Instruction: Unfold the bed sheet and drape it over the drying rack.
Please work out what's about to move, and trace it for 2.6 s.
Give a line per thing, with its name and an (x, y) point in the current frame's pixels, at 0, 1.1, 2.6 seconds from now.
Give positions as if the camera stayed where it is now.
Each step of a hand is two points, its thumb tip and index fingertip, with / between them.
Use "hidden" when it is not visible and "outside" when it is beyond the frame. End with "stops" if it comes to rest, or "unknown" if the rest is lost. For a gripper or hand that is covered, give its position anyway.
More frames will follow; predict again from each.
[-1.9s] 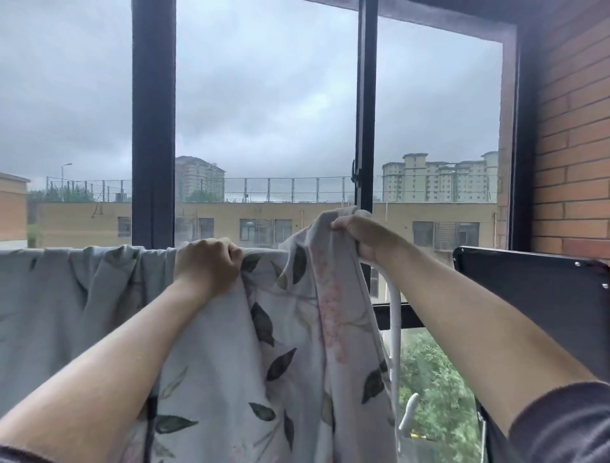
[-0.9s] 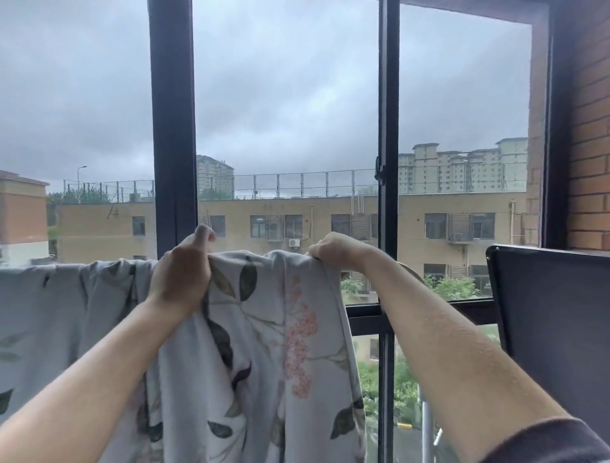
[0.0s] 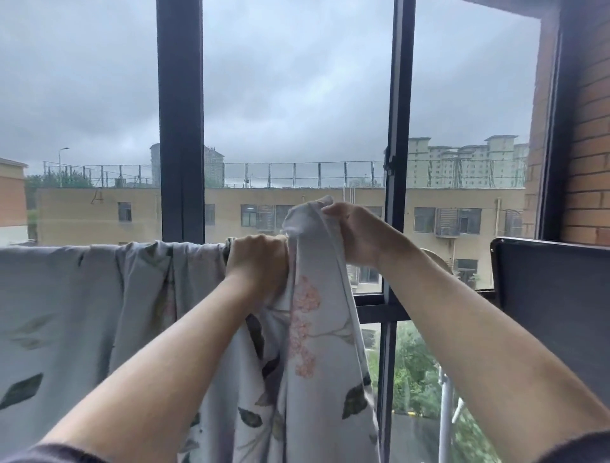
floral bed sheet: (224, 363) (340, 352) (398, 366)
left hand: (287, 241)/(278, 254) (382, 235)/(366, 242) (396, 231)/(390, 242)
right hand: (317, 219)/(303, 222) (479, 261)/(474, 254) (547, 281)/(556, 288)

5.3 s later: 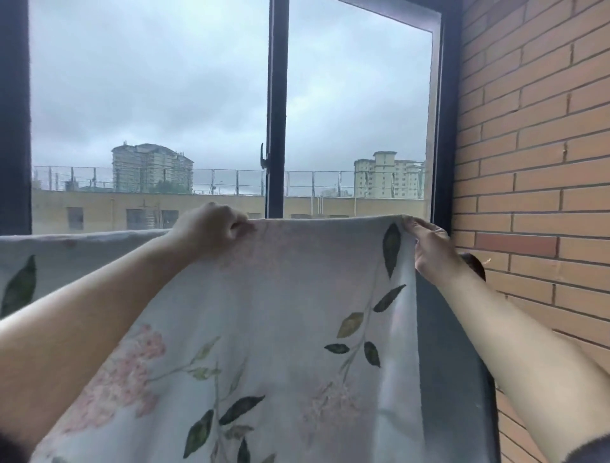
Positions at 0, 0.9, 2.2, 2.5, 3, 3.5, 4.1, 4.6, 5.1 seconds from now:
floral bed sheet: (238, 348) (73, 384) outside outside outside outside outside outside outside
left hand: (252, 231)/(233, 243) (156, 238)/(145, 253) outside outside outside outside outside outside outside
right hand: (396, 223)/(390, 223) (171, 226)/(171, 250) (47, 229)/(78, 262) (44, 226)/(76, 259) (13, 227)/(46, 256) outside outside outside outside

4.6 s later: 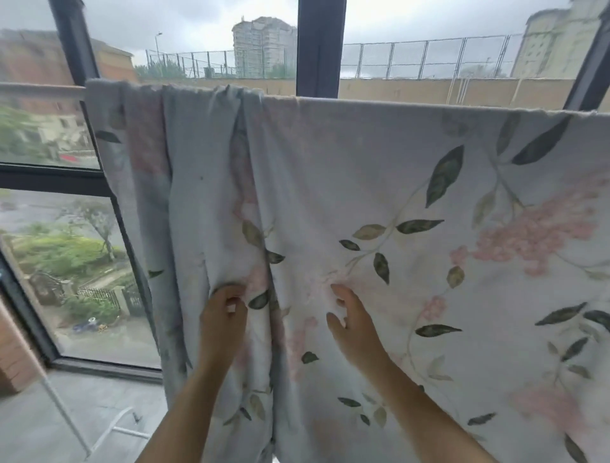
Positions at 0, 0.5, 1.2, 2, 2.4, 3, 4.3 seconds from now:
floral bed sheet: (334, 263) (297, 241) (268, 217) (223, 204) (224, 208) (259, 203) (372, 212)
left hand: (237, 303)/(242, 292) (150, 206)/(134, 178) (169, 82)/(173, 112) (122, 80)/(127, 108) (177, 77)/(181, 91) (231, 72)/(222, 86) (427, 106)/(409, 112)
right hand: (329, 312)/(331, 284) (240, 216)/(245, 188) (280, 85)/(303, 112) (269, 85)/(297, 115) (284, 87)/(280, 112) (294, 59)/(301, 95) (565, 91)/(556, 105)

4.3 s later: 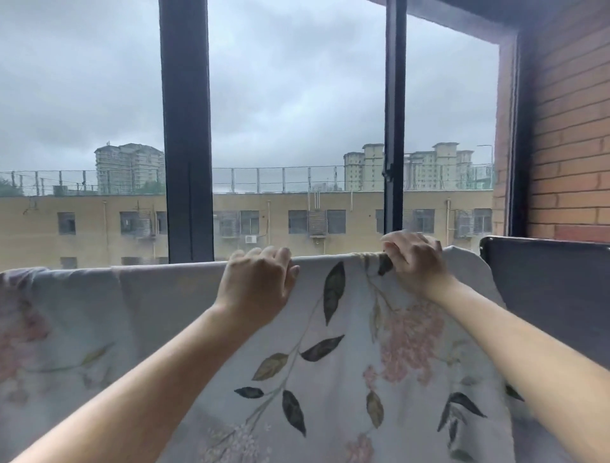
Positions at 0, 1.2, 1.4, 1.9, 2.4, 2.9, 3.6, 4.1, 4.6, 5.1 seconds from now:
floral bed sheet: (267, 368) (386, 343) (400, 343) (370, 347) (285, 379) (213, 381) (53, 405) outside (30, 404) outside
left hand: (296, 261)/(282, 264) (371, 231)/(358, 252) (390, 233)/(366, 263) (297, 246)/(279, 276) (252, 259)/(242, 279) (128, 264)/(127, 286) outside outside outside outside
right hand: (385, 241)/(383, 244) (460, 290)/(450, 294) (444, 250)/(444, 263) (418, 234)/(433, 258) (328, 240)/(340, 265) (296, 242)/(307, 265) (160, 247)/(189, 271) (72, 270)/(116, 273) (133, 228)/(154, 250) outside

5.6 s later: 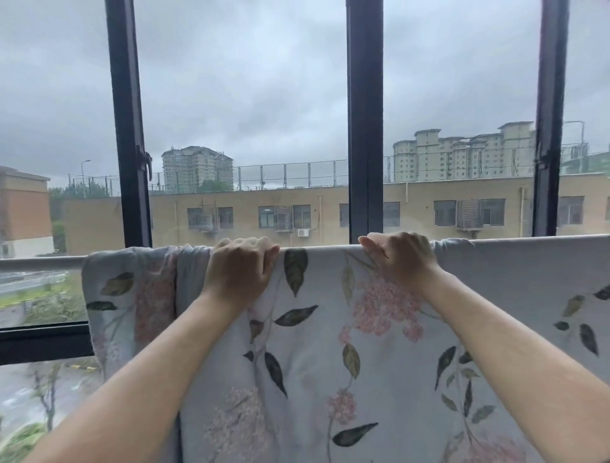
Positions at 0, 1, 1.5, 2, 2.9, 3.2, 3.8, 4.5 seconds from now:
floral bed sheet: (357, 353) (371, 360) (308, 379) (253, 399) (253, 382) (230, 374) (158, 372) outside
left hand: (272, 242)/(259, 260) (246, 246)/(231, 257) (142, 280)/(77, 269) (160, 291)/(151, 280) (124, 241)/(113, 244) (38, 229)/(29, 243) outside outside
right hand: (365, 237)/(378, 257) (369, 236)/(377, 250) (214, 275)/(221, 244) (204, 261)/(217, 257) (214, 258)/(219, 259) (218, 257)/(223, 258) (62, 267)/(88, 254) (23, 261)/(45, 254)

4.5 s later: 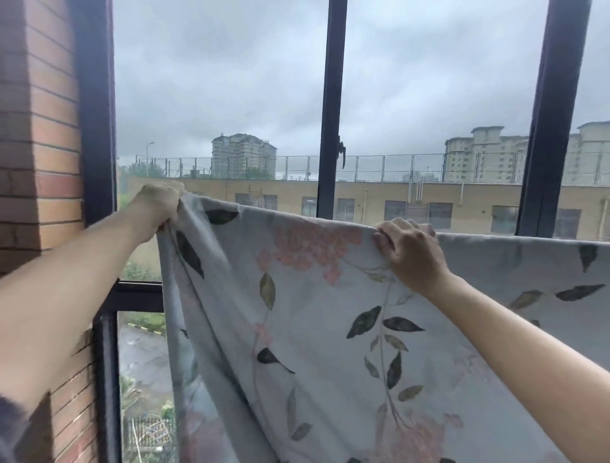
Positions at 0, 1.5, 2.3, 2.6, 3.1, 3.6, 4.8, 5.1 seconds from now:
floral bed sheet: (381, 344) (322, 340) (361, 335) (429, 334) (424, 327) (414, 323) (565, 334) (590, 327)
left hand: (182, 190)/(188, 207) (152, 187)/(144, 199) (175, 261)/(170, 267) (344, 224)/(343, 219) (320, 212)/(308, 227) (328, 211)/(324, 232) (527, 225)/(503, 248) (562, 232)/(546, 256)
right hand: (378, 232)/(377, 228) (282, 216)/(289, 233) (305, 221)/(326, 240) (380, 225)/(384, 232) (406, 207)/(418, 221) (403, 220)/(413, 236) (588, 225)/(594, 251) (597, 225)/(608, 255)

